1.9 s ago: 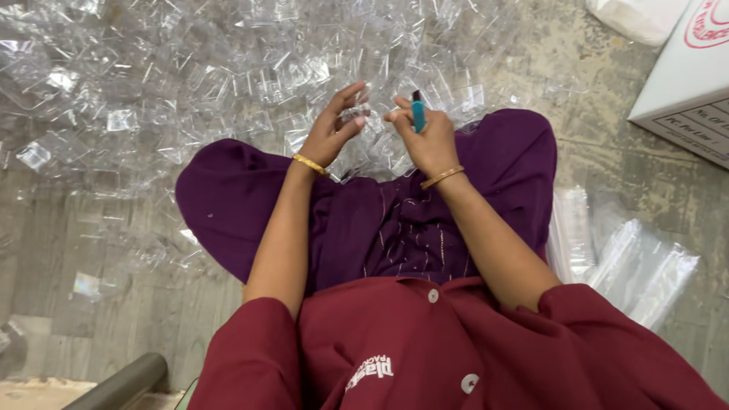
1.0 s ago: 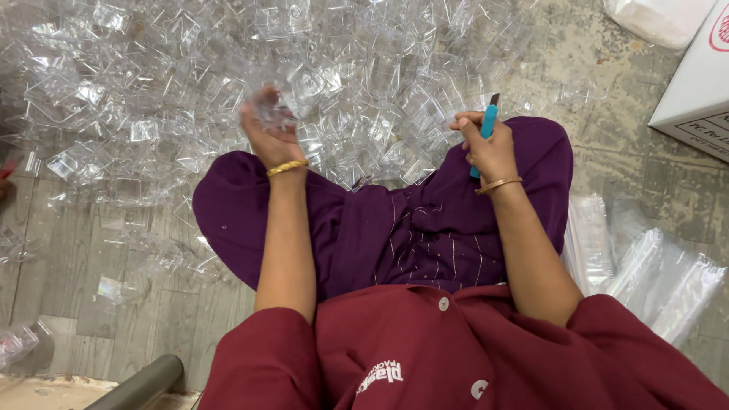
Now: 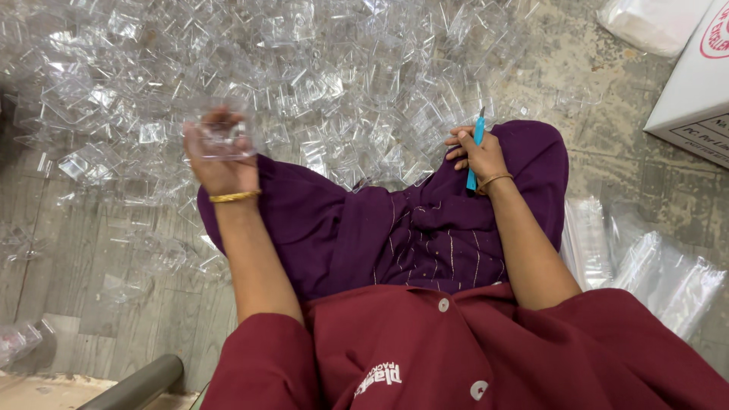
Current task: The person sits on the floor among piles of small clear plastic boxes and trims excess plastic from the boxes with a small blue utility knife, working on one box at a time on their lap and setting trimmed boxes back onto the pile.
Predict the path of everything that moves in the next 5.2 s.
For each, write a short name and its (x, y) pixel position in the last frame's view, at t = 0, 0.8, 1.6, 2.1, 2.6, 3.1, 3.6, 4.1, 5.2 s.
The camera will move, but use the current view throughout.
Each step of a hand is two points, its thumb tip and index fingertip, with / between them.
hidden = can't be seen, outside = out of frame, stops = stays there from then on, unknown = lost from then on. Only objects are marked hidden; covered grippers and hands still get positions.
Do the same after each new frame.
blue utility knife: (477, 141) (481, 140) (478, 138) (478, 104) (426, 116) (461, 126) (488, 122) (485, 122) (402, 126)
small clear plastic box: (224, 134) (357, 144) (317, 124) (366, 117) (371, 115) (417, 115) (438, 103) (430, 105) (349, 111)
left hand: (188, 121)/(219, 111) (346, 116)/(371, 136) (290, 106)/(321, 108) (337, 97)/(349, 97) (336, 91)/(365, 101) (237, 113)/(242, 107) (138, 152)/(141, 144) (258, 106)/(264, 99) (338, 94)/(354, 94)
right hand: (462, 133)/(454, 133) (465, 132)/(456, 133) (463, 129)/(455, 131) (474, 104)/(470, 94) (406, 113)/(403, 117) (435, 119)/(432, 124) (464, 111)/(461, 114) (461, 114)/(455, 118) (402, 124)/(391, 123)

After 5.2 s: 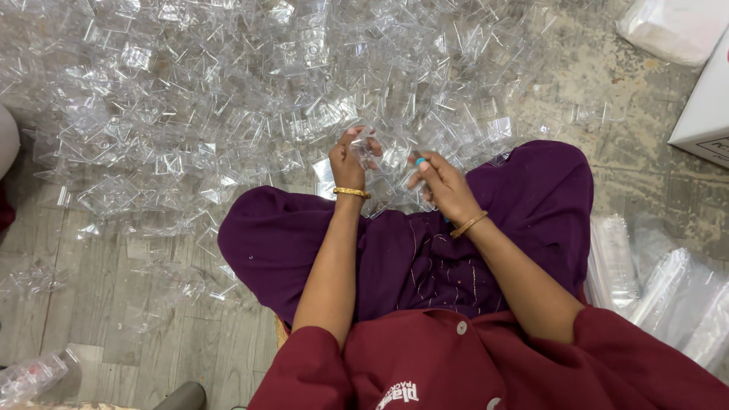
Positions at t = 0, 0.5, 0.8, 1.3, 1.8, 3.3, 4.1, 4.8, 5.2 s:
blue utility knife: (420, 163) (410, 168) (418, 167) (431, 165) (439, 145) (445, 147) (451, 142) (450, 144) (444, 140)
small clear plastic box: (364, 146) (367, 155) (369, 156) (389, 167) (396, 170) (384, 160) (404, 155) (404, 157) (394, 154)
left hand: (353, 130)/(369, 128) (349, 132)/(369, 138) (356, 134)/(373, 144) (386, 153)/(395, 171) (380, 140)/(404, 162) (354, 133)/(393, 142) (394, 148)/(389, 138) (390, 148)/(389, 147) (375, 141)/(382, 136)
right hand: (420, 162)/(409, 159) (410, 169)/(401, 177) (410, 170)/(411, 189) (410, 185)/(435, 176) (419, 148)/(427, 147) (416, 144)/(420, 151) (432, 140)/(431, 151) (430, 143)/(434, 155) (420, 137)/(425, 143)

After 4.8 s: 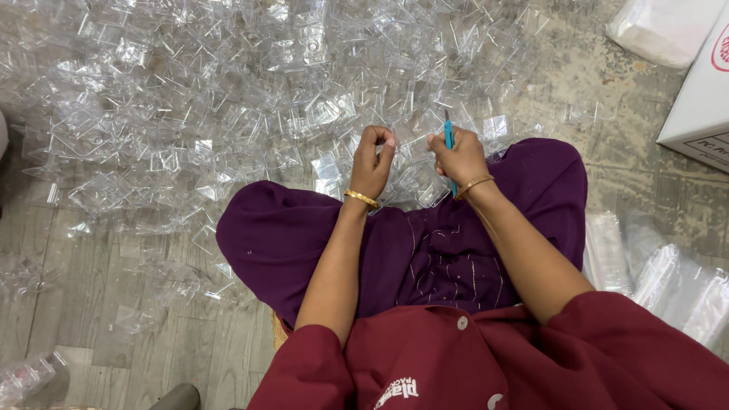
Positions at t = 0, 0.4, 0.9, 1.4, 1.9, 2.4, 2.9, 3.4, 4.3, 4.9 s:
blue utility knife: (449, 139) (444, 134) (451, 149) (457, 145) (441, 152) (655, 103) (600, 84) (422, 128) (467, 138) (415, 154)
small clear plastic box: (408, 148) (398, 144) (410, 140) (411, 130) (407, 144) (638, 104) (590, 108) stops
small clear plastic box: hidden hidden hidden hidden hidden hidden hidden (427, 111) (410, 117) (371, 139)
left hand: (390, 142)/(390, 141) (376, 135)/(382, 131) (407, 156)/(395, 124) (389, 138)/(385, 122) (385, 142)/(381, 132) (378, 134)/(376, 115) (366, 128)/(363, 110) (334, 127)/(339, 117) (391, 148)/(379, 108) (345, 124)/(358, 127)
right hand: (430, 137)/(433, 149) (420, 131)/(425, 137) (432, 138)/(429, 127) (431, 141)/(429, 135) (421, 155)/(417, 146) (636, 98)/(637, 84) (579, 93)/(596, 86) (425, 154)/(425, 115) (424, 141)/(456, 90) (413, 158)/(405, 154)

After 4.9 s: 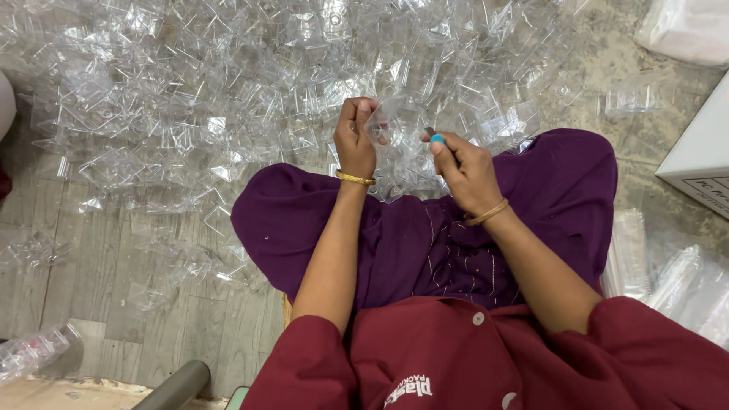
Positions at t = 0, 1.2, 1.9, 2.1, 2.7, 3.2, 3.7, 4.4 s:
blue utility knife: (436, 139) (452, 132) (451, 141) (449, 151) (445, 147) (470, 141) (462, 127) (442, 141)
small clear plastic box: (390, 121) (413, 108) (401, 135) (399, 136) (410, 145) (409, 129) (387, 120) (390, 116)
left hand: (363, 104)/(376, 108) (386, 108)/(396, 100) (385, 125)/(406, 138) (386, 125)/(405, 132) (404, 125)/(425, 141) (394, 119)/(414, 126) (365, 108)/(385, 109) (366, 111)/(379, 105)
right hand: (434, 144)/(425, 139) (436, 121)/(441, 143) (424, 159)/(462, 158) (429, 155)/(451, 162) (429, 151)/(442, 156) (440, 149)/(451, 127) (453, 129)/(447, 113) (412, 151)/(451, 161)

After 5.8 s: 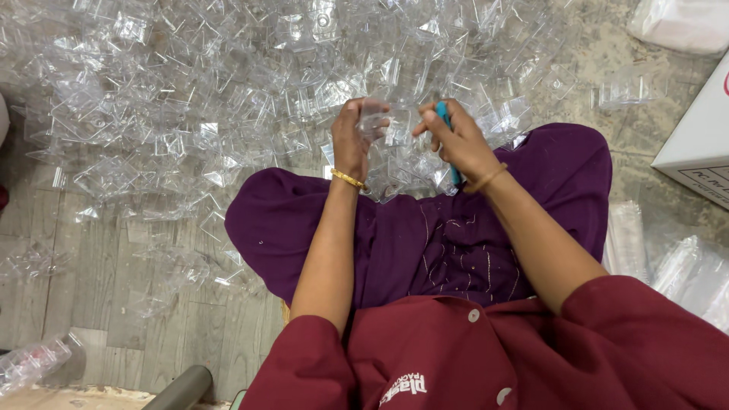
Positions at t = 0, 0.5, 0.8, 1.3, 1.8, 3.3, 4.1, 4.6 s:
blue utility knife: (444, 120) (410, 144) (440, 138) (465, 133) (469, 140) (465, 134) (433, 136) (437, 135)
small clear plastic box: (390, 121) (368, 124) (376, 120) (434, 108) (417, 118) (413, 112) (409, 122) (411, 126)
left hand: (351, 100)/(373, 99) (346, 108)/(366, 112) (350, 110)/(373, 112) (371, 107)/(382, 81) (396, 116)/(394, 93) (401, 119)/(390, 80) (399, 123)/(395, 118) (396, 117)/(394, 111)
right hand: (429, 114)/(424, 116) (407, 150)/(403, 147) (413, 148)/(422, 119) (430, 138)/(444, 88) (426, 149)/(447, 98) (437, 158)/(455, 80) (430, 147)/(417, 101) (424, 155)/(423, 102)

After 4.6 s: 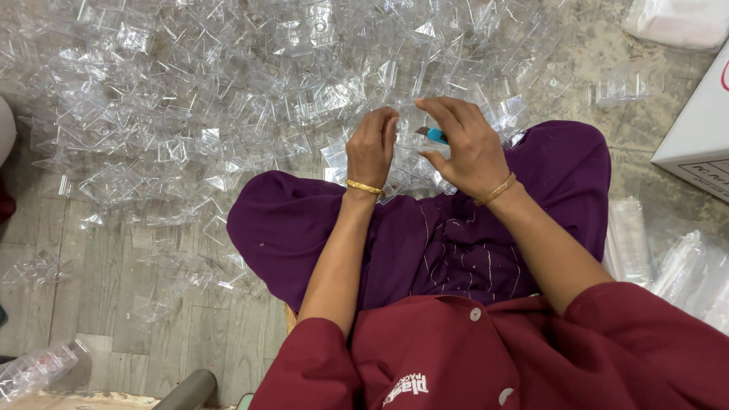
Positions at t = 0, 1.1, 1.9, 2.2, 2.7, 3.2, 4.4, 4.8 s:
blue utility knife: (434, 134) (715, 61) (583, 51) (450, 134) (452, 143) (471, 126) (447, 135) hidden
small clear plastic box: (408, 125) (688, 56) (658, 75) stops
small clear plastic box: hidden hidden (560, 49) (414, 114) (406, 122) (418, 115) (400, 117) (383, 118)
left hand: (393, 118)/(391, 112) (353, 111)/(353, 103) (367, 109)/(375, 107) (375, 112)/(395, 98) (404, 124)/(392, 83) (420, 141)/(397, 80) (389, 117)/(391, 89) (358, 103)/(382, 90)
right hand: (422, 154)/(419, 102) (652, 73)/outside (560, 71)/(590, 36) (427, 137)/(444, 98) (429, 146)/(429, 122) (437, 137)/(456, 83) (416, 145)/(450, 152) (442, 120)/(449, 151)

